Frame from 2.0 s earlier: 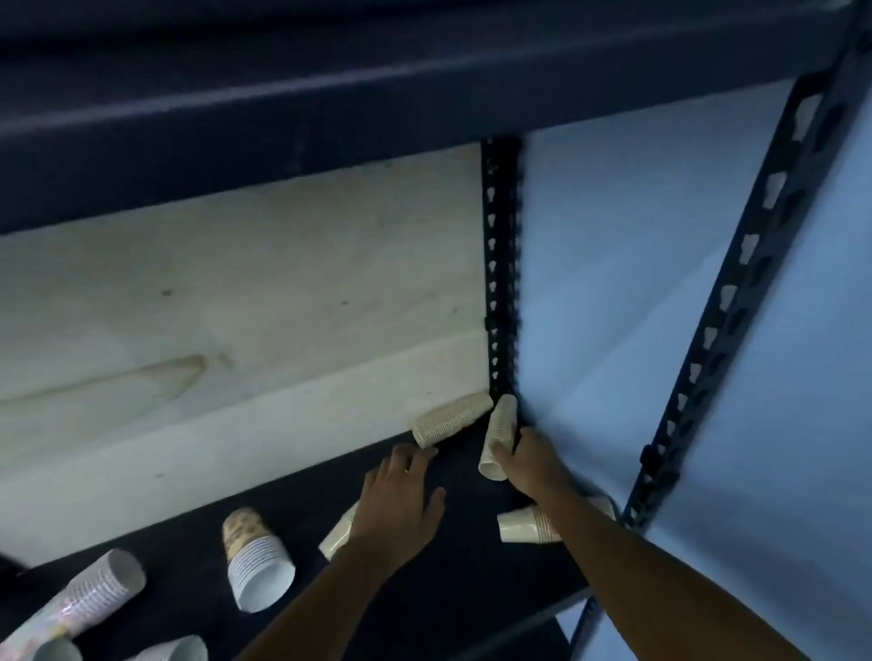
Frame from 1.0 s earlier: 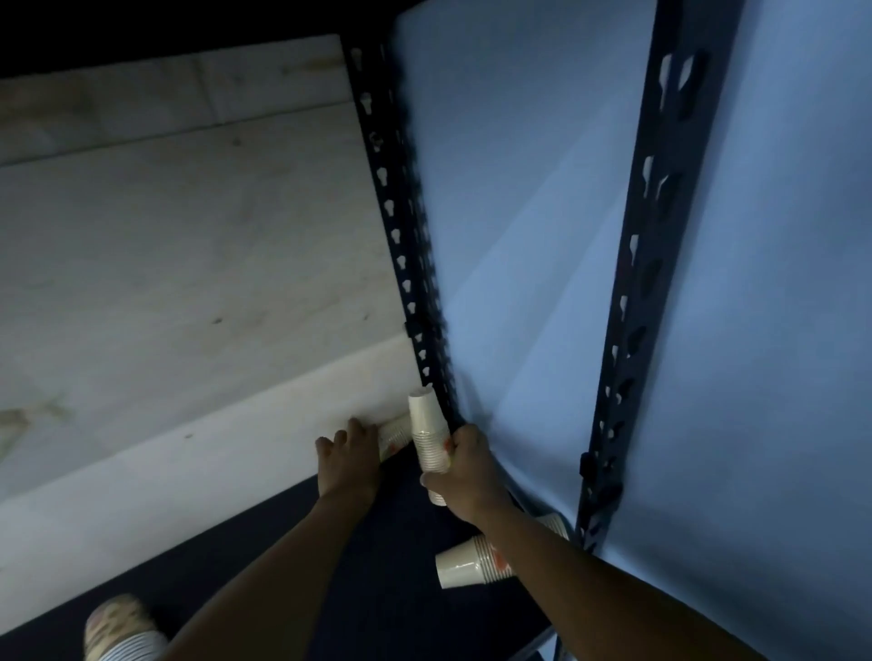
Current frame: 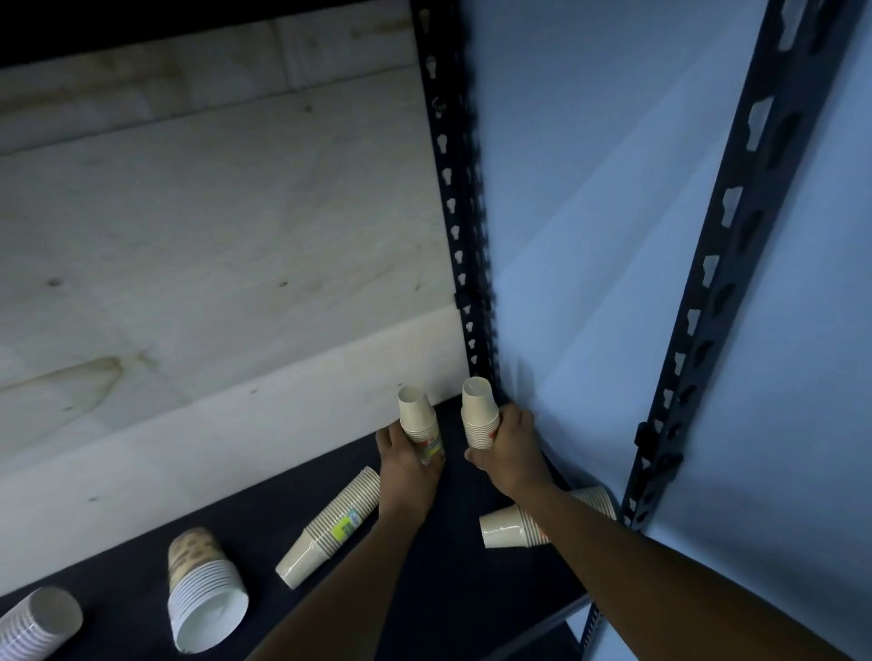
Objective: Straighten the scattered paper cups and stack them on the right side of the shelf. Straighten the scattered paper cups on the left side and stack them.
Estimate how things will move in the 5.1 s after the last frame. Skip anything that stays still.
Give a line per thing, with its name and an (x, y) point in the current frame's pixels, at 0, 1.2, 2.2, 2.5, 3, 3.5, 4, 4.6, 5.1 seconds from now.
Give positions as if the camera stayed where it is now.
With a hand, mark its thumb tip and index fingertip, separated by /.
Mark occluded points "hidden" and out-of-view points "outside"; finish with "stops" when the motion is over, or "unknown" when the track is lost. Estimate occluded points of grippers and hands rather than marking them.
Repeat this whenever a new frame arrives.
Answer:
stack of small beige paper cups: (540, 522) (543, 521) (471, 524) (475, 528) (481, 523) (487, 518) (487, 535) stops
stack of small beige paper cups: (330, 526) (330, 526) (334, 526) (337, 525) (341, 542) (362, 526) stops
stack of brown patterned paper cups: (204, 589) (204, 589) (204, 589) (204, 589) (204, 589) (204, 589) (204, 589) (204, 589) (181, 574)
left hand: (442, 460)/(411, 433) (402, 551)/(388, 502) (323, 570)/(300, 511) (317, 572)/(310, 519) (345, 559)/(323, 509) (365, 536)/(337, 495) (338, 556)/(295, 498) outside outside
right hand: (467, 455)/(496, 417) (504, 559)/(501, 487) (459, 556)/(475, 492) (462, 566)/(479, 492) (467, 582)/(472, 518) (478, 584)/(481, 539) outside/(440, 611) outside/(149, 603) (127, 628)/(160, 565)

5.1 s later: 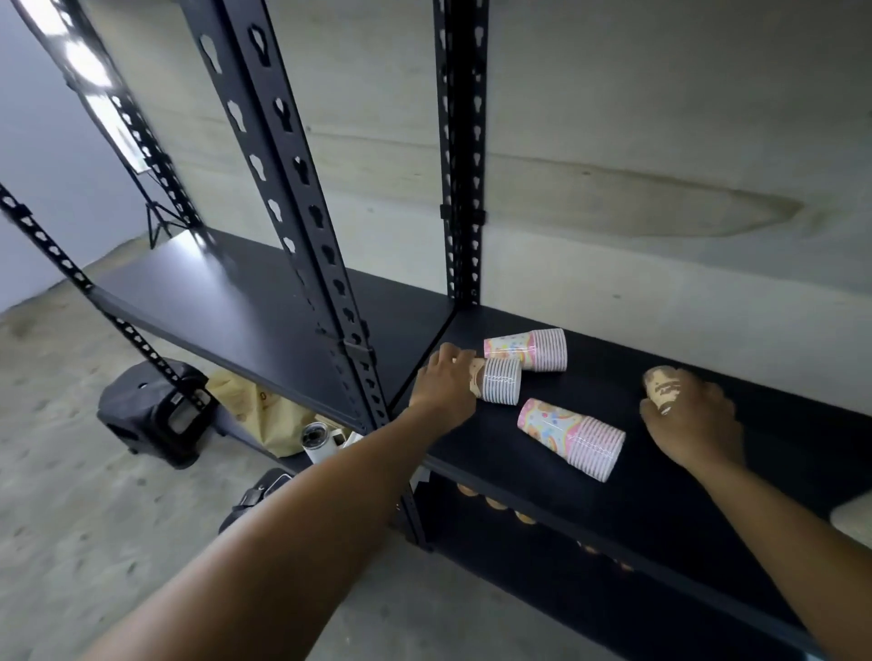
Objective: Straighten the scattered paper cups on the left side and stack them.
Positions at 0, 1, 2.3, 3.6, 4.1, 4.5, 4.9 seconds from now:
stack of brown patterned paper cups: (668, 395) (729, 467) (731, 477) stops
stack of brown patterned paper cups: (484, 379) (487, 377) (580, 376) stops
stack of pink patterned paper cups: (526, 350) (526, 350) (526, 350) (526, 348) (526, 348) (498, 344) (474, 371)
stack of pink patterned paper cups: (571, 439) (571, 439) (571, 439) (561, 430) (555, 423) stops
left hand: (469, 389)/(471, 352) (489, 395)/(486, 353) (591, 390)/(611, 323) (521, 362)/(510, 320) (505, 365)/(510, 330) (484, 358)/(486, 319) (483, 374)/(471, 321)
right hand: (647, 404)/(675, 380) (706, 501)/(762, 458) (703, 505)/(750, 468) (565, 441)/(590, 392) (552, 443)/(577, 409) (544, 447)/(576, 409) (540, 449)/(578, 414)

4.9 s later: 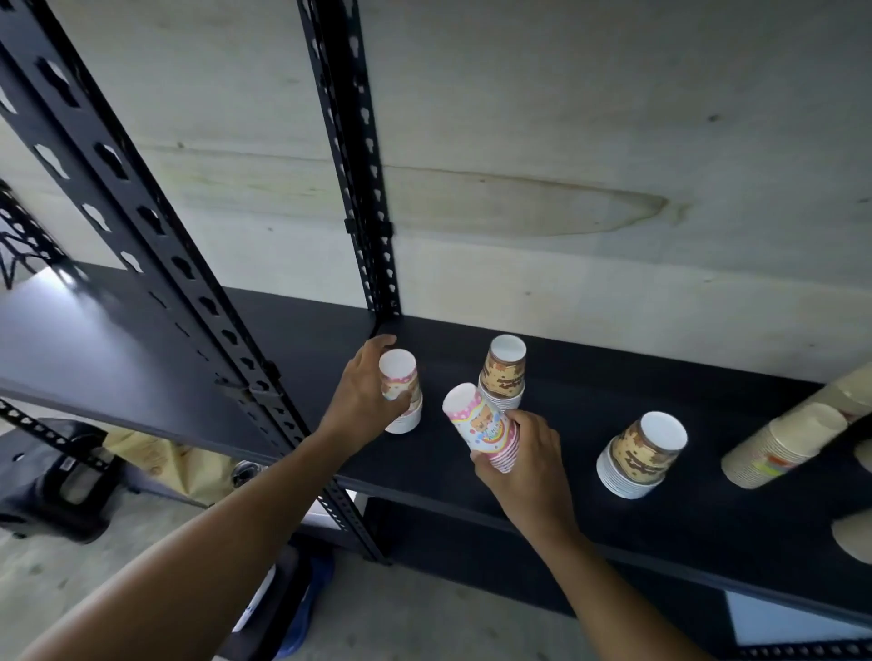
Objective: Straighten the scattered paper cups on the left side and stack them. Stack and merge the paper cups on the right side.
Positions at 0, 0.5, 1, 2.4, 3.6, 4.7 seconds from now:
stack of small beige paper cups: (856, 536) (856, 536) (856, 536) (856, 536) outside outside
stack of small beige paper cups: (782, 446) (782, 446) (782, 446) (782, 446) outside outside
stack of pink patterned paper cups: (401, 391) (396, 395) (397, 395) (380, 405) stops
left hand: (409, 393)/(391, 341) (398, 408)/(388, 346) (399, 408)/(384, 349) outside/(870, 386) outside outside
right hand: (474, 459)/(505, 417) (466, 449)/(501, 408) (462, 451)/(500, 417) outside outside outside

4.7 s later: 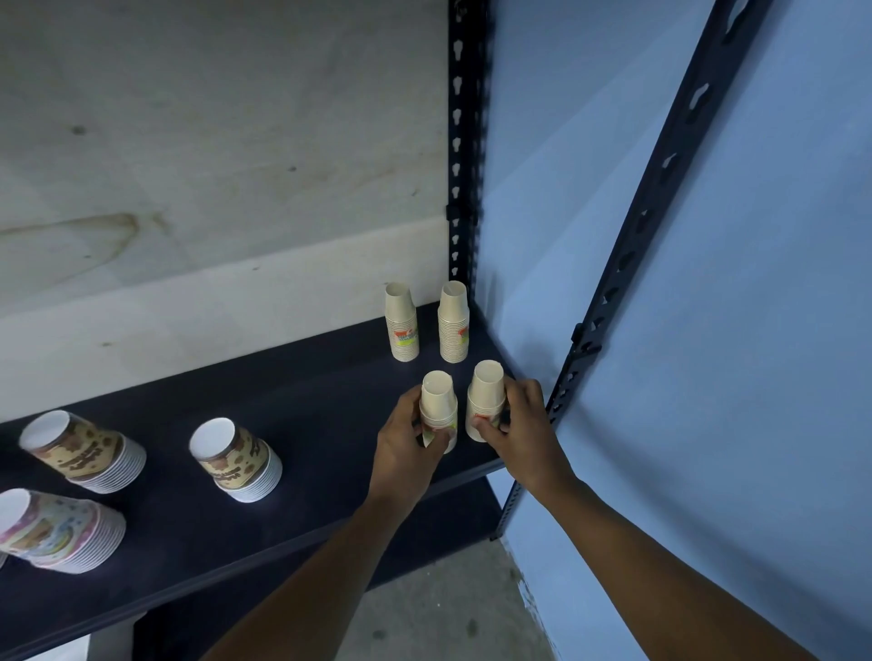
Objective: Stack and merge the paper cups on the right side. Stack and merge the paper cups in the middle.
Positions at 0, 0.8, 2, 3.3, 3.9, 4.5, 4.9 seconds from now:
stack of small beige paper cups: (454, 322) (454, 322) (468, 339) (468, 354) stops
stack of small beige paper cups: (402, 322) (402, 322) (416, 354) (423, 355) (406, 365) stops
left hand: (449, 432)/(431, 390) (381, 334)/(362, 322) (419, 351)/(408, 323) (432, 359)/(416, 329) (299, 347)/(274, 308) (81, 471)/(69, 439) (40, 459)/(31, 432)
right hand: (473, 423)/(492, 377) (460, 308)/(471, 285) (459, 326)/(476, 307) (455, 348)/(477, 320) (341, 331)/(352, 274) (199, 470)/(200, 399) (219, 471)/(204, 418)

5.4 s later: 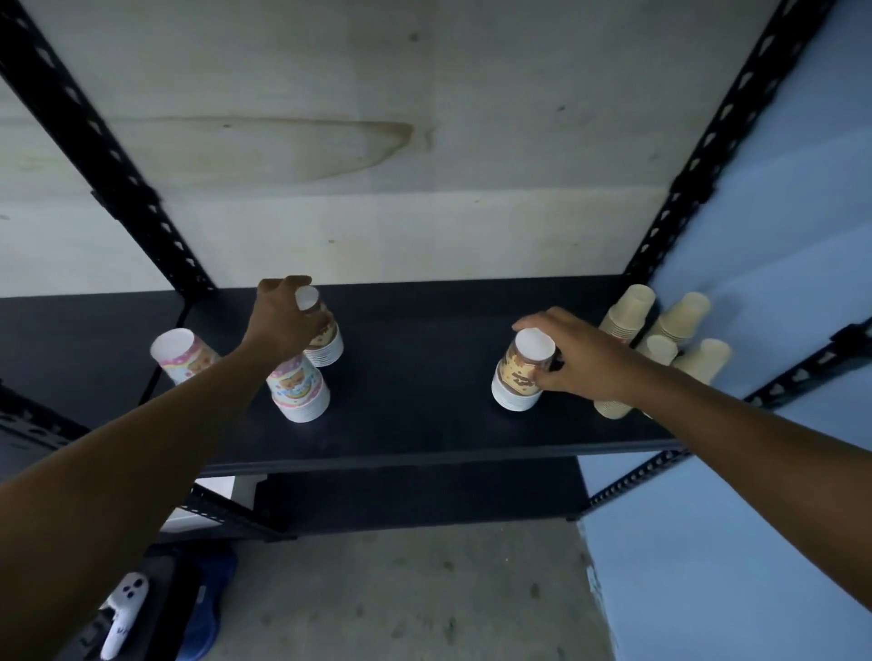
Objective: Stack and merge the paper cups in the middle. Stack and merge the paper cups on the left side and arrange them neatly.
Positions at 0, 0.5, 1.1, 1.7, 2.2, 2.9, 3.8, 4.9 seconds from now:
stack of brown patterned paper cups: (522, 369) (550, 386) (550, 387) (558, 387) (558, 389) (560, 392) (535, 397) (535, 397)
stack of brown patterned paper cups: (317, 327) (315, 326) (331, 318) (479, 364) (506, 382) (495, 390) (484, 390) (484, 390)
stack of pink patterned paper cups: (185, 357) (185, 357) (185, 357) (185, 357) (185, 357) (185, 357) (185, 357) (205, 371)
left hand: (323, 312)/(306, 285) (319, 311)/(307, 293) (334, 306)/(319, 280) (486, 360)/(485, 309) (516, 377)/(521, 329) (503, 385)/(502, 338) (328, 339)/(316, 296) (187, 367)/(173, 324)
right hand: (536, 378)/(516, 330) (561, 393)/(542, 344) (564, 403)/(544, 336) (555, 389)/(548, 324) (550, 405)/(541, 342) (573, 393)/(548, 346) (417, 339)/(404, 294) (278, 381)/(258, 346)

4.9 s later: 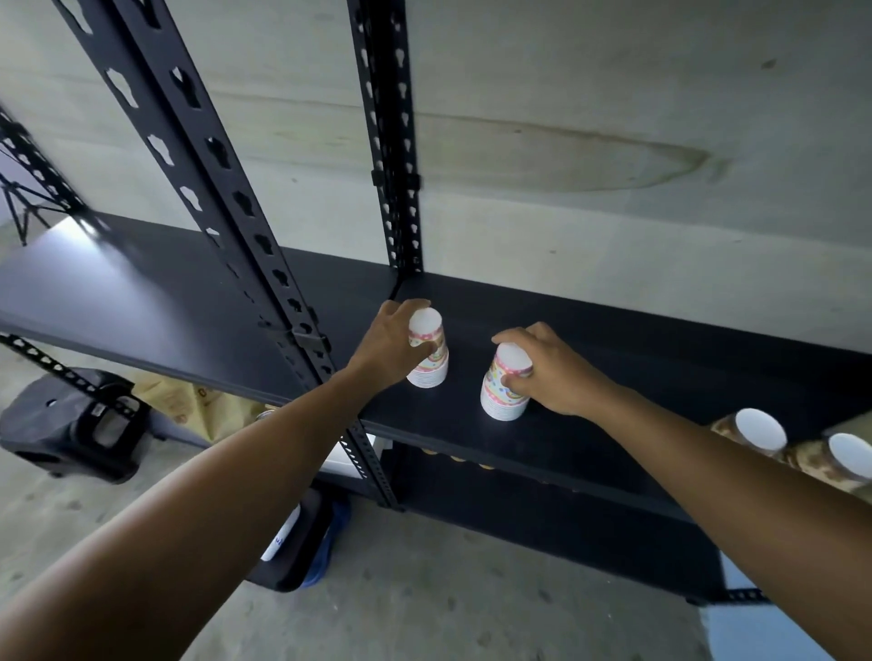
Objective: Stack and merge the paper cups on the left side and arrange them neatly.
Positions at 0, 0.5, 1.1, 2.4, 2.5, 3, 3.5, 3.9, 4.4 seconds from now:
stack of brown patterned paper cups: (831, 463) (831, 463) (831, 463) (831, 463) (831, 463) (831, 463) (843, 481) (839, 480) (859, 485)
stack of brown patterned paper cups: (747, 433) (747, 433) (747, 433) (747, 433) (747, 433) (747, 433) (747, 433) (746, 455) (763, 460)
stack of pink patterned paper cups: (426, 348) (425, 349) (429, 353) (539, 404) (560, 409) (588, 412) (592, 400) stops
stack of pink patterned paper cups: (507, 382) (507, 381) (601, 394) (640, 433) stops
left hand: (431, 344)/(425, 302) (428, 344)/(421, 305) (429, 350)/(428, 310) (534, 408)/(541, 363) (558, 415)/(563, 369) (590, 416)/(593, 369) (779, 445)/(784, 391) (769, 456)/(784, 407) (786, 462)/(797, 415)
right hand: (511, 379)/(496, 341) (509, 378)/(496, 339) (610, 395)/(612, 358) (673, 419)/(671, 370) (692, 397)/(693, 362) (841, 406)/(846, 399) (869, 494)/outside (847, 490)/(848, 430) (864, 487)/(868, 441)

